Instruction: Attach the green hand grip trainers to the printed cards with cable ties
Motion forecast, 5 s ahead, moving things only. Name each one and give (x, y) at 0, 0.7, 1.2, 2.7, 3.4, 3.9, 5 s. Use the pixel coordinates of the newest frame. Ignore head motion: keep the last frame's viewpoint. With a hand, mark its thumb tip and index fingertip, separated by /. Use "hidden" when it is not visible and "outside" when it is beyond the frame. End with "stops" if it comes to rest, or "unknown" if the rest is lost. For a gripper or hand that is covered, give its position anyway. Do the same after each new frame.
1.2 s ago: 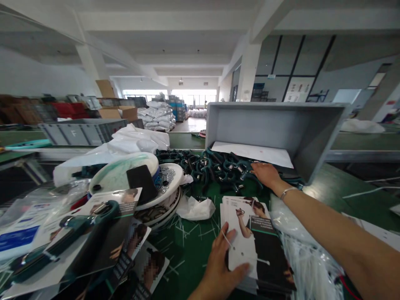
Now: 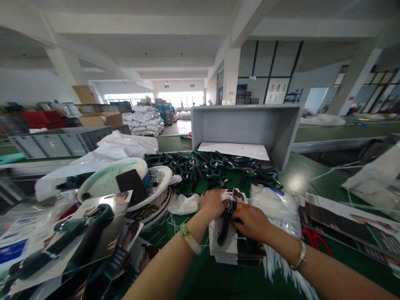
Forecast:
white cable tie: (231, 200) (235, 215) (234, 216) (227, 212) (232, 215) hidden hidden
left hand: (228, 200)/(227, 192) (233, 213)/(237, 214) (231, 214)/(238, 215) (226, 221)/(228, 209) (229, 212)/(228, 211) (218, 206)/(215, 201) (219, 232)/(225, 230)
right hand: (238, 223)/(234, 223) (234, 219)/(236, 224) (234, 217)/(237, 224) (233, 215)/(232, 218) (237, 221)/(233, 226) (247, 244)/(239, 235) (229, 230)/(225, 230)

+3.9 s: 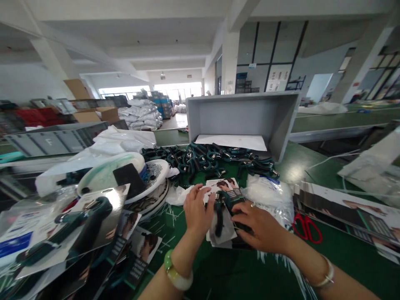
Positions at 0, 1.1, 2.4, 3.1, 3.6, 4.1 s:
left hand: (212, 196)/(210, 191) (214, 220)/(219, 218) (218, 219)/(221, 219) (212, 222)/(212, 219) (218, 216)/(213, 215) (219, 218)/(213, 218)
right hand: (240, 230)/(232, 221) (223, 218)/(220, 218) (225, 211)/(223, 214) (228, 229)/(224, 234) (231, 224)/(229, 228) (295, 215)/(299, 215)

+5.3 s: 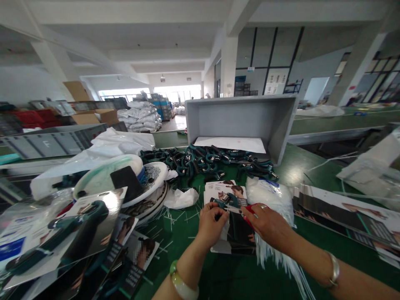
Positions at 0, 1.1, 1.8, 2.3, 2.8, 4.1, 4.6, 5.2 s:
printed packaging card: (229, 212) (229, 212) (228, 212) (160, 215) (67, 220) stops
green hand grip trainer: (229, 205) (224, 208) (225, 209) (148, 212) (63, 217) stops
red scissors: (246, 212) (240, 223) (257, 224) (322, 231) (333, 242) stops
printed packaging card: hidden hidden hidden (226, 207) (226, 207) (222, 206) (227, 217) (228, 217)
white cable tie: hidden hidden hidden hidden hidden (275, 214) (240, 237) (251, 251)
left hand: (225, 214)/(226, 217) (216, 220)/(212, 222) (215, 223)/(212, 219) unknown
right hand: (254, 217)/(243, 209) (240, 241)/(235, 224) (258, 240)/(247, 226) (318, 232)/(316, 227) (278, 225)/(272, 223) (278, 203)/(278, 205) (241, 212)/(242, 215) (233, 229)/(235, 228)

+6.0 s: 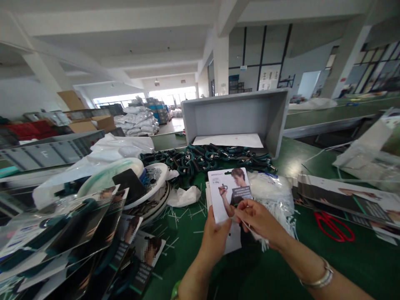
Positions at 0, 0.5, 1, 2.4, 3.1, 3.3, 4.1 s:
printed packaging card: (231, 207) (234, 210) (223, 213) (203, 211) (229, 214) (237, 215) (239, 222)
white cable tie: (248, 227) (257, 206) (237, 189) (221, 205) (252, 187) (261, 181) (236, 192)
left hand: (230, 218)/(222, 203) (225, 217)/(220, 201) (217, 217)/(219, 206) (207, 216)/(209, 210) (221, 219)/(221, 207) (226, 217)/(222, 203) (231, 219)/(226, 204)
right hand: (235, 210)/(239, 213) (250, 196)/(252, 201) (225, 202)/(222, 203) (225, 209)/(217, 208) (232, 205)/(224, 200) (259, 186)/(254, 179) (239, 191)/(236, 193)

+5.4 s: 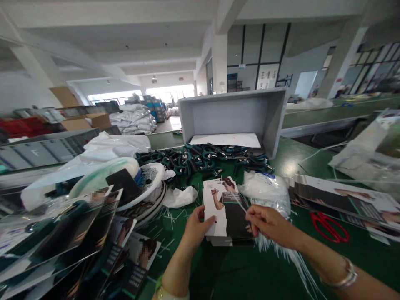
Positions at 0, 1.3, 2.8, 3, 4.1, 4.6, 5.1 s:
printed packaging card: (228, 210) (232, 214) (231, 216) (233, 216) (242, 198) (240, 202) (221, 206)
white cable tie: (241, 206) (232, 218) (235, 224) (231, 226) (241, 210) (237, 215) (214, 221)
left hand: (215, 216)/(208, 208) (216, 216)/(214, 217) (220, 225)/(219, 223) (223, 224)/(223, 223) (236, 207)/(237, 209) (227, 202)/(227, 204) (211, 215)/(210, 219)
right hand: (248, 216)/(248, 222) (229, 226)/(237, 232) (237, 227)/(240, 236) (235, 246)/(233, 227) (251, 215)/(245, 205) (248, 223)/(241, 209) (229, 228)/(217, 219)

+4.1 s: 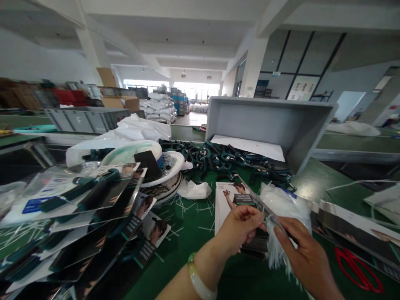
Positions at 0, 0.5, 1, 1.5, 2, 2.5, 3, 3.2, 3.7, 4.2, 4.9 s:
printed packaging card: (264, 209) (260, 212) (237, 211) (235, 206) (233, 209) (242, 212) (238, 209) (243, 214) stops
green hand grip trainer: hidden hidden hidden hidden (210, 155) (258, 170) (240, 203) (242, 206) (240, 205) (243, 206) (244, 206)
white cable tie: (262, 220) (256, 224) (227, 224) (227, 217) (231, 222) (231, 222) hidden hidden hidden hidden hidden
left hand: (264, 215)/(260, 218) (253, 208)/(249, 210) (227, 216)/(225, 220) (226, 213)/(226, 211) (230, 227)/(230, 206) (231, 229)/(228, 204) (227, 225)/(223, 200) (217, 201)/(217, 192) (245, 194)/(245, 196) (241, 202)/(245, 202) (242, 202)/(244, 202)
right hand: (275, 228)/(268, 217) (269, 235)/(263, 219) (243, 235)/(232, 221) (229, 216)/(229, 212) (205, 164)/(208, 160) (258, 170)/(254, 169) (252, 217)/(250, 211) (253, 213)/(249, 205) (247, 206)/(242, 208) (246, 206)/(245, 211) (245, 207)/(245, 211)

